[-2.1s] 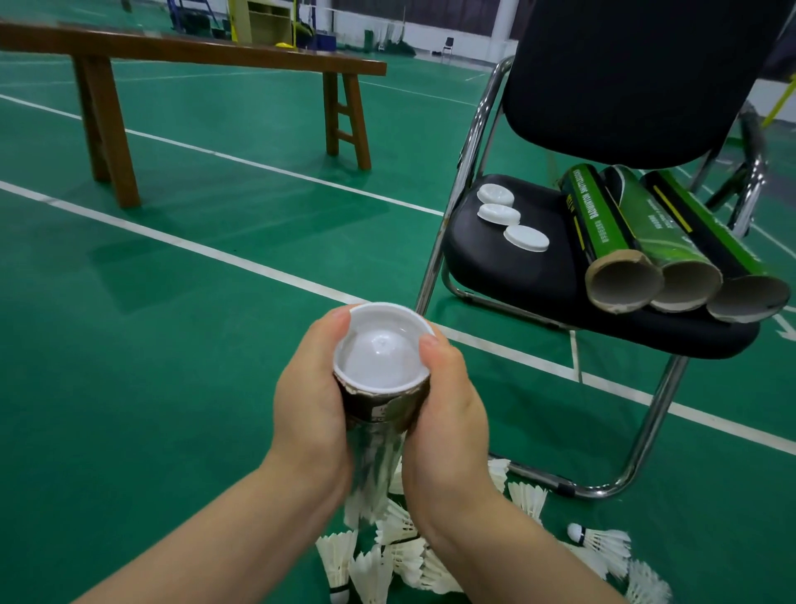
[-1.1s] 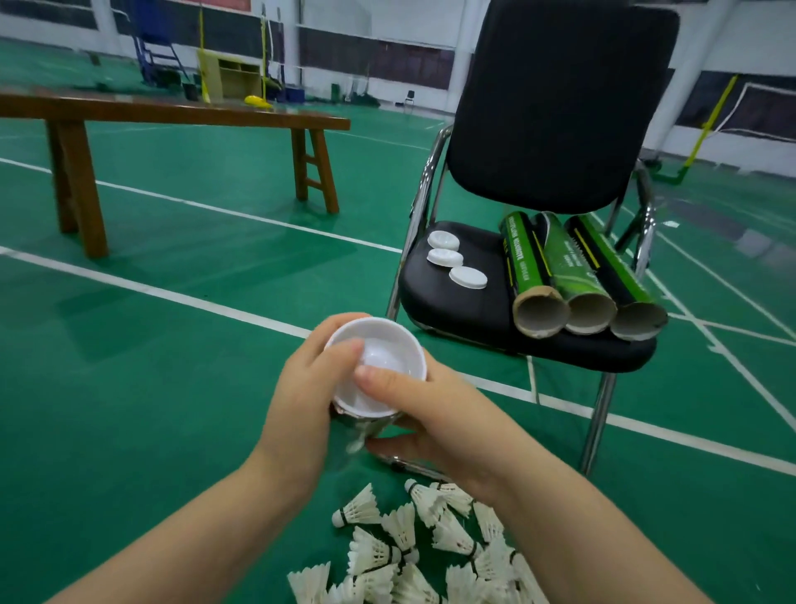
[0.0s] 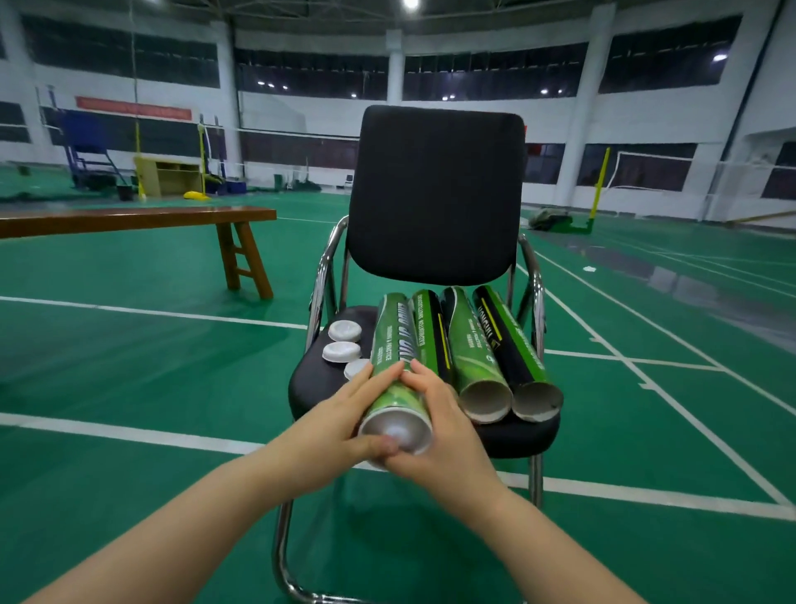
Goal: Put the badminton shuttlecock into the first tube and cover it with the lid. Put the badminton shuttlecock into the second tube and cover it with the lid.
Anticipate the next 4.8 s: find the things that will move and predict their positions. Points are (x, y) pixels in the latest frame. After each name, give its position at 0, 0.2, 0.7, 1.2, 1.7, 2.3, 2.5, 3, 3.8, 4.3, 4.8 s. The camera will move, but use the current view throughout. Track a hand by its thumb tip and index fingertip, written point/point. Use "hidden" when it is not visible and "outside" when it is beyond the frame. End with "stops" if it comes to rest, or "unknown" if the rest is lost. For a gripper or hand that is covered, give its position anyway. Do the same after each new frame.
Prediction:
light green tube with white lid: (397, 367) (395, 368) (415, 358) (416, 345) (417, 356) (417, 356) (417, 356) (417, 356) hidden hidden hidden
black and green tube with brown taped rim: (430, 334) (430, 334) (454, 354) (451, 350) (504, 338) (370, 398) (266, 509) outside outside outside outside
white feather shuttlecock: hidden hidden hidden hidden hidden hidden hidden hidden outside (379, 599) hidden
left hand: (405, 446)/(410, 358) (398, 437)/(393, 354) (414, 416)/(428, 355) (413, 390)/(434, 348) (573, 409)/(551, 307) (549, 508)/(545, 380) outside/(436, 477) outside/(356, 598) outside outside outside
right hand: (367, 447)/(391, 364) (367, 440)/(395, 372) (437, 440)/(452, 386) (454, 438)/(455, 385) (538, 402)/(580, 337) (625, 547)/(598, 420) outside/(468, 502) outside outside (388, 583)/(393, 598) outside

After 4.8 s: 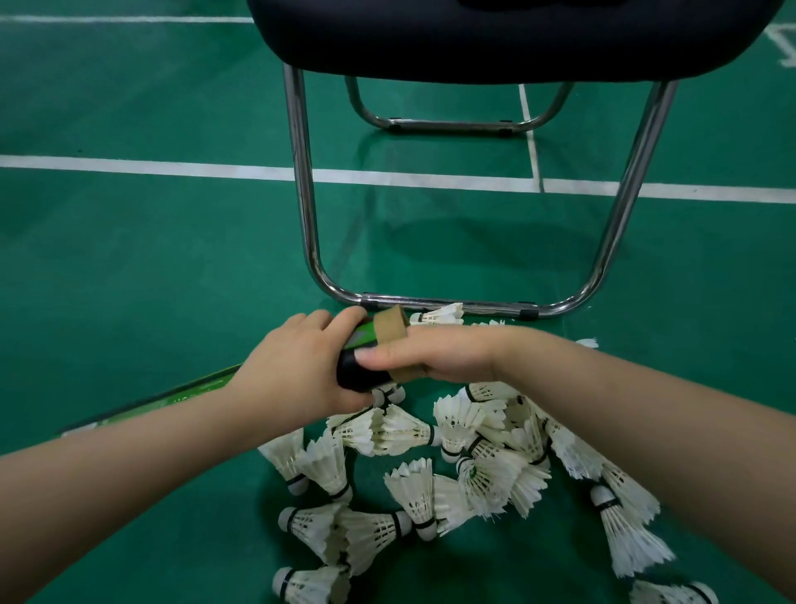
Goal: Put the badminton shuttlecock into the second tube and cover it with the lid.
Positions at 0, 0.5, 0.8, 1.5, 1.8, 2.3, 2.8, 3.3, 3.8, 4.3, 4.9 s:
black and green tube with brown taped rim: (243, 390) (263, 420) (271, 436) (316, 460) (284, 485) (280, 482) (265, 483) (297, 452) (276, 463) (223, 483) (213, 494)
white feather shuttlecock: (455, 423) (454, 438) (456, 404) hidden hidden hidden hidden hidden hidden hidden hidden
white feather shuttlecock: hidden hidden hidden hidden (488, 426) (481, 417) (481, 383) hidden hidden hidden hidden
white feather shuttlecock: (408, 430) (408, 430) (408, 430) (408, 430) (408, 430) (408, 430) (408, 430) (408, 430) (408, 430) (394, 428) (379, 352)
left hand: (383, 392)/(367, 309) (383, 397)/(365, 320) (397, 412)/(383, 339) (456, 486)/(455, 387) (425, 454)/(408, 369) (422, 458)/(405, 370) (407, 445)/(391, 364) (427, 457)/(416, 371) (405, 426)/(386, 350) (366, 426)/(344, 346) (357, 437)/(338, 357)
right hand: (350, 352)/(340, 370) (428, 410)/(443, 411) (456, 400)/(466, 423) (437, 429)/(422, 446) (522, 374)/(518, 394) (490, 407)/(502, 406) (499, 351)/(500, 368) (403, 390)/(395, 414) (463, 364)/(459, 355) (397, 433)/(385, 409) (372, 334)/(372, 375)

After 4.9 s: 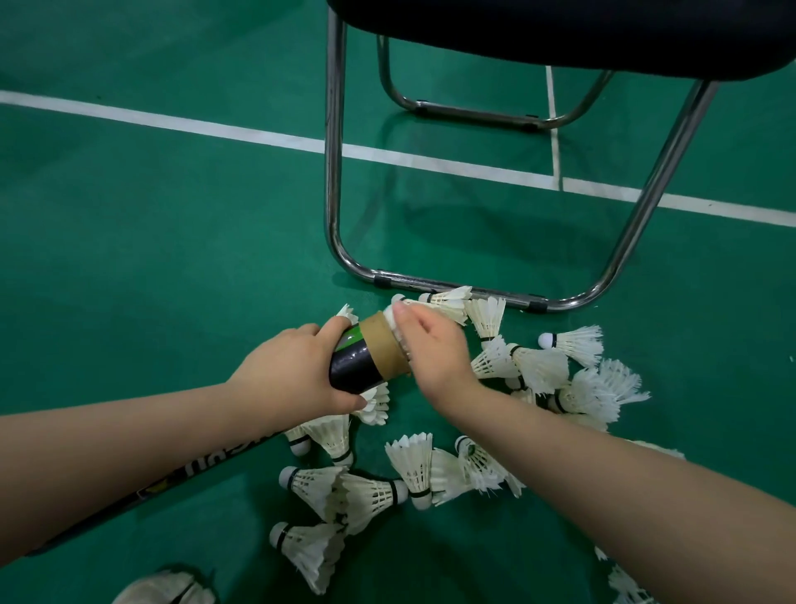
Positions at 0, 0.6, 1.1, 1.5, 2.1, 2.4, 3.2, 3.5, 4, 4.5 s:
black and green tube with brown taped rim: (230, 436) (219, 421) (196, 423) (211, 420) (241, 389) (250, 400) (246, 404) (246, 413) (260, 423) (239, 413)
white feather shuttlecock: hidden (399, 346) (394, 346) (406, 270) hidden hidden hidden hidden hidden hidden
white feather shuttlecock: (448, 303) (448, 303) (448, 303) (448, 303) (448, 303) (452, 301) (465, 298) (445, 282) hidden hidden
left hand: (371, 397)/(357, 322) (364, 368)/(344, 304) (337, 361)/(314, 301) (352, 362)/(330, 301) (384, 371)/(368, 299) (384, 348)/(359, 284) (375, 350)/(353, 287) (383, 359)/(360, 299) (394, 388)/(381, 315) (373, 354)/(349, 290)
right hand: (395, 300)/(392, 339) (386, 258)/(375, 292) (390, 330)/(380, 324) (420, 237)/(421, 261) (357, 355)/(341, 346) (438, 244)/(422, 276) (492, 300)/(492, 302) (473, 260)/(475, 282) (374, 341)/(366, 351) (436, 265)/(428, 289)

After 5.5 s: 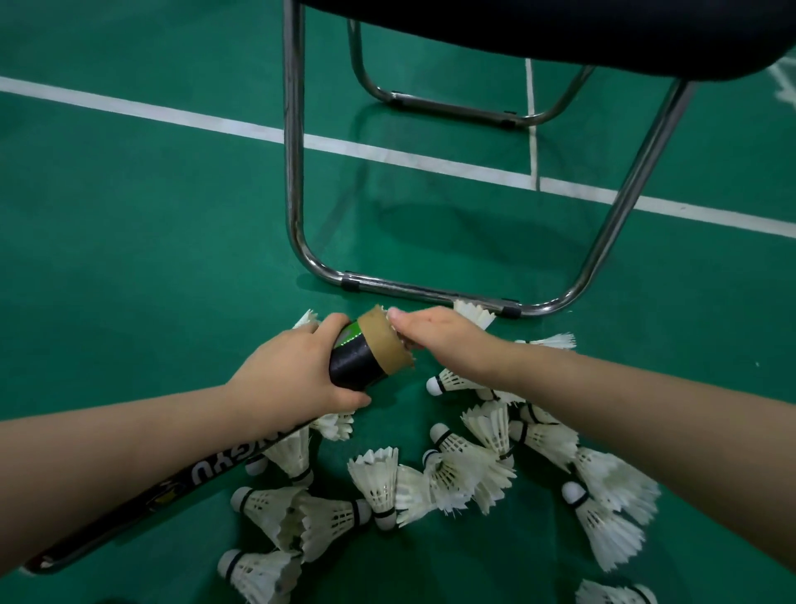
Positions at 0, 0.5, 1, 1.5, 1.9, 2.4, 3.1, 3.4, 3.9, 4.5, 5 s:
black and green tube with brown taped rim: (224, 446) (261, 439) (269, 433) (265, 445) (283, 459) (319, 452) (294, 442) (288, 447) (322, 454) (327, 436) (297, 447)
white feather shuttlecock: (473, 315) (473, 315) (463, 327) (462, 296) hidden hidden hidden hidden hidden hidden hidden
white feather shuttlecock: hidden hidden (511, 378) (511, 378) hidden hidden (511, 380) (514, 328) (515, 338) hidden hidden
left hand: (374, 395)/(355, 325) (414, 414)/(399, 330) (409, 390)/(388, 318) (416, 390)/(392, 322) (443, 410)/(419, 331) (477, 417)/(457, 330) (442, 400)/(421, 321) (436, 403)/(414, 326) (482, 410)/(454, 334) (478, 404)/(459, 325) (449, 412)/(428, 333)
right hand: (380, 312)/(375, 345) (390, 401)/(374, 393) (460, 311)/(472, 307) (473, 264)/(480, 288) (447, 302)/(439, 342) (470, 315)/(459, 350) (518, 364)/(541, 380) (536, 312)/(538, 331) (496, 310)/(483, 348) (515, 288)/(499, 324) (470, 417)/(468, 405)

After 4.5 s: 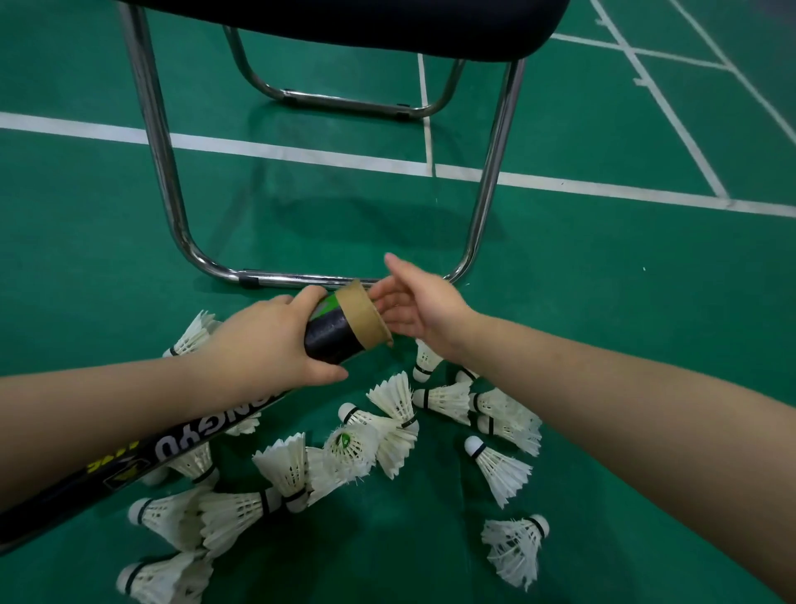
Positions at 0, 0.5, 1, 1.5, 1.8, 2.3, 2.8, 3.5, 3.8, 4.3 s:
black and green tube with brown taped rim: (197, 423) (168, 440) (153, 447) (169, 445) (169, 426) (128, 465) (127, 458) (155, 447) (158, 430) (137, 423)
white feather shuttlecock: (394, 399) (392, 403) (389, 294) hidden hidden hidden hidden hidden hidden hidden
white feather shuttlecock: hidden hidden (391, 419) (391, 419) (391, 419) (393, 417) (399, 336) hidden hidden hidden
white feather shuttlecock: hidden hidden (327, 433) (327, 433) (327, 433) (327, 433) (327, 433) (327, 433) (327, 433) (351, 368)
left hand: (353, 372)/(333, 302) (330, 385)/(309, 315) (313, 388)/(292, 320) (343, 383)/(321, 311) (339, 398)/(329, 312) (307, 411)/(292, 331) (304, 397)/(286, 323) (327, 395)/(311, 310) (317, 385)/(303, 305) (294, 377)/(273, 301)
right hand: (379, 260)/(368, 295) (372, 391)/(374, 382) (394, 259)/(391, 273) (319, 330)/(310, 337) (297, 329)/(300, 347) (397, 401)/(413, 406) (429, 309)/(432, 332) (307, 319)/(299, 349) (279, 300)/(287, 332) (358, 335)/(374, 339)

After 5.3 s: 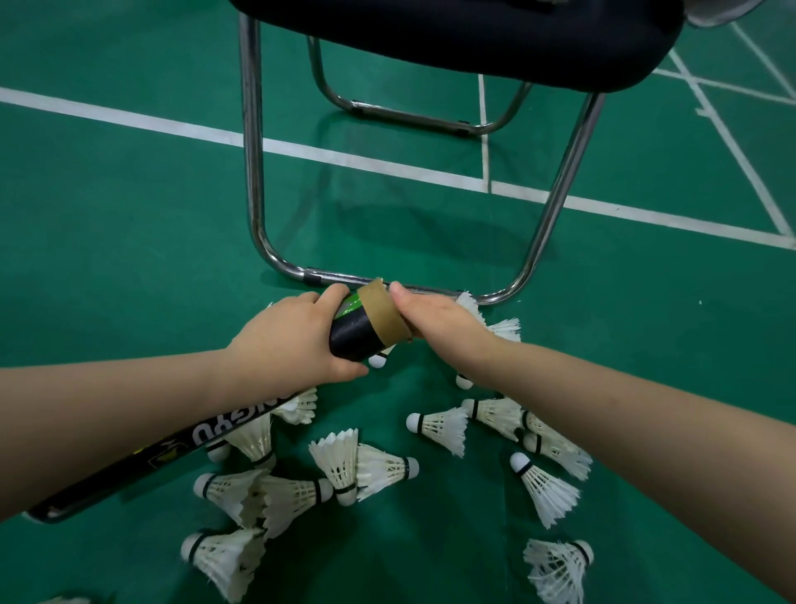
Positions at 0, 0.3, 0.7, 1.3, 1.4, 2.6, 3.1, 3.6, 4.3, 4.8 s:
black and green tube with brown taped rim: (224, 411) (236, 391) (226, 371) (182, 361) (175, 344) (223, 128) (208, 145) (137, 203) (182, 266) (158, 305)
white plastic lid: hidden hidden outside outside outside outside outside outside (315, 72) (343, 208)
left hand: (372, 365)/(355, 297) (387, 360)/(373, 277) (369, 342)/(350, 247) (334, 297)/(287, 183) (322, 272)/(269, 155) (298, 86)/outside (298, 99)/outside (298, 159)/outside (343, 237)/(275, 72) (320, 292)/(300, 164)
right hand: (386, 285)/(367, 310) (373, 360)/(347, 339) (320, 310)/(328, 311) (235, 236)/(269, 213) (206, 194)/(244, 177) outside outside outside outside/(256, 9) (309, 121)/(275, 147)

